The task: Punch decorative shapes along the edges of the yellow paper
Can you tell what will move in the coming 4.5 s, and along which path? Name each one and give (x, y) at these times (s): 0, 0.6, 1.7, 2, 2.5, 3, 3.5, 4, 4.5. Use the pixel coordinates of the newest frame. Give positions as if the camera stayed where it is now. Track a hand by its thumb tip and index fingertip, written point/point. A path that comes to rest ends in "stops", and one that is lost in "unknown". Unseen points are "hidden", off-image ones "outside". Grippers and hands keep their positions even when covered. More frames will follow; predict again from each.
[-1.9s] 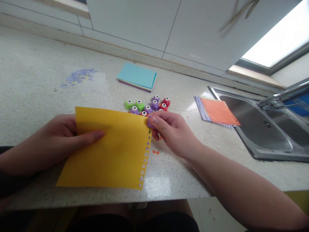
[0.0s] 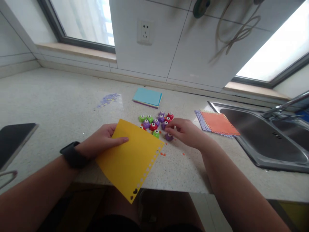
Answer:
yellow paper sheet: (129, 158) (138, 152) (160, 135) (158, 137) (158, 137) (157, 137) (152, 139) (150, 139) (122, 111)
left hand: (130, 140)/(133, 134) (121, 126)/(129, 130) (145, 152)/(141, 166) (144, 152)/(139, 164) (143, 153)/(142, 161) (142, 155)/(143, 162) (142, 160)/(137, 169) (142, 165)/(136, 172) (130, 134)/(126, 151)
right hand: (165, 130)/(165, 132) (154, 139)/(159, 143) (161, 157)/(160, 160) (165, 154)/(165, 156) (165, 154)/(165, 158) (165, 154)/(165, 158) (163, 155)/(162, 157) (162, 158)/(161, 154) (185, 143)/(184, 143)

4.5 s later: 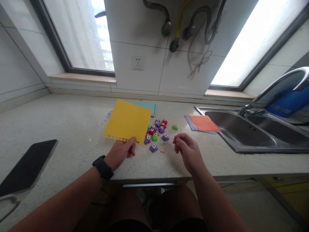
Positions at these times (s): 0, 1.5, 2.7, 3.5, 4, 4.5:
yellow paper sheet: (128, 122) (123, 122) (120, 123) stops
purple craft punch: (148, 139) (150, 126) (144, 129) (143, 132) (143, 133) (141, 134)
left hand: (135, 138)/(133, 152) (133, 135)/(131, 152) (133, 134)/(135, 145) (133, 135)/(134, 145) (133, 134)/(135, 145) (134, 136)/(133, 148)
right hand: (176, 139)/(176, 139) (150, 131)/(149, 121) (145, 125)/(144, 127) (142, 133)/(141, 130) (142, 134)/(140, 131) (141, 135)/(139, 133)

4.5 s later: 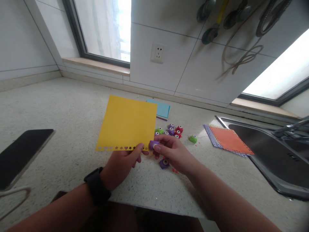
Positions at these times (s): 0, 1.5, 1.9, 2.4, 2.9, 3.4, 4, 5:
yellow paper sheet: (128, 124) (126, 123) (126, 123) (126, 124) (125, 124) (125, 124) (131, 125) (146, 130)
purple craft punch: (154, 146) (153, 146) (153, 146) (153, 146) (153, 147) (158, 141) (161, 142) (160, 147)
right hand: (153, 147)/(151, 142) (151, 146)/(149, 145) (151, 146)/(149, 146) (150, 146)/(148, 147) (150, 148)/(149, 147) (157, 139)/(155, 141) (158, 144)/(159, 142) (168, 132)/(162, 138)

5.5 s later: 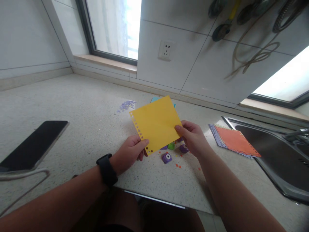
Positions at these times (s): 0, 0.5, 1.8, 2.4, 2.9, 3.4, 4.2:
yellow paper sheet: (155, 124) (165, 112) (165, 113) (151, 121) (139, 114) (139, 114) (138, 117)
red craft punch: hidden (169, 137) (169, 137) (169, 137) (169, 137) (175, 126) (199, 122)
left hand: (149, 140)/(150, 147) (144, 134)/(151, 139) (145, 135)/(148, 145) (148, 137)/(146, 143) (144, 132)/(142, 138) (146, 133)/(142, 142) (147, 137)/(143, 146)
right hand: (175, 127)/(174, 129) (178, 124)/(178, 123) (178, 124)/(177, 124) (176, 125)/(173, 124) (169, 135)/(168, 134) (175, 124)/(175, 125) (188, 130)/(195, 117)

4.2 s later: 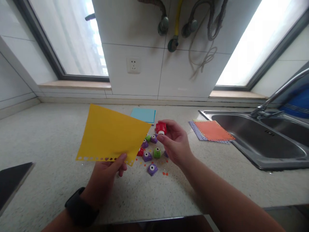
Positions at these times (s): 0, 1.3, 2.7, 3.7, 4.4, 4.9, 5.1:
yellow paper sheet: (112, 135) (113, 139) (120, 137) (119, 137) stops
red craft punch: (161, 129) (156, 136) (132, 157) (128, 161) stops
left hand: (126, 154)/(123, 165) (127, 156)/(124, 165) (130, 155)/(132, 159) stops
right hand: (156, 138)/(161, 124) (150, 145)/(153, 132) (133, 157)/(135, 160) (130, 158)/(132, 161) stops

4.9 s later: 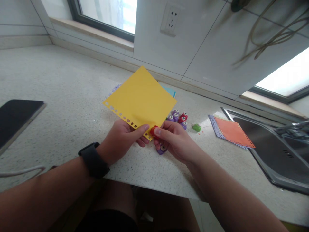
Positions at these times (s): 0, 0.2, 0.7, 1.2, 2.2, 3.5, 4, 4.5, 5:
yellow paper sheet: (141, 102) (140, 102) (143, 100) (144, 97) (146, 100) (150, 112) (157, 112) (156, 111) (155, 109)
red craft punch: (154, 131) (154, 131) (155, 132) (155, 132) (169, 123) (154, 140) stops
left hand: (149, 127)/(149, 133) (149, 127)/(150, 133) (150, 127)/(150, 132) (150, 128)/(150, 133) (145, 121)/(146, 126) (141, 119)/(146, 118) (147, 123)/(152, 126) (146, 120)/(150, 127) (148, 127)/(150, 133)
right hand: (152, 129)/(152, 132) (152, 130)/(152, 133) (151, 131)/(152, 134) (152, 131)/(153, 132) (165, 124)/(164, 124) (175, 116)/(169, 108) (178, 112)/(179, 108) (176, 112)/(177, 110) (178, 110)/(178, 109)

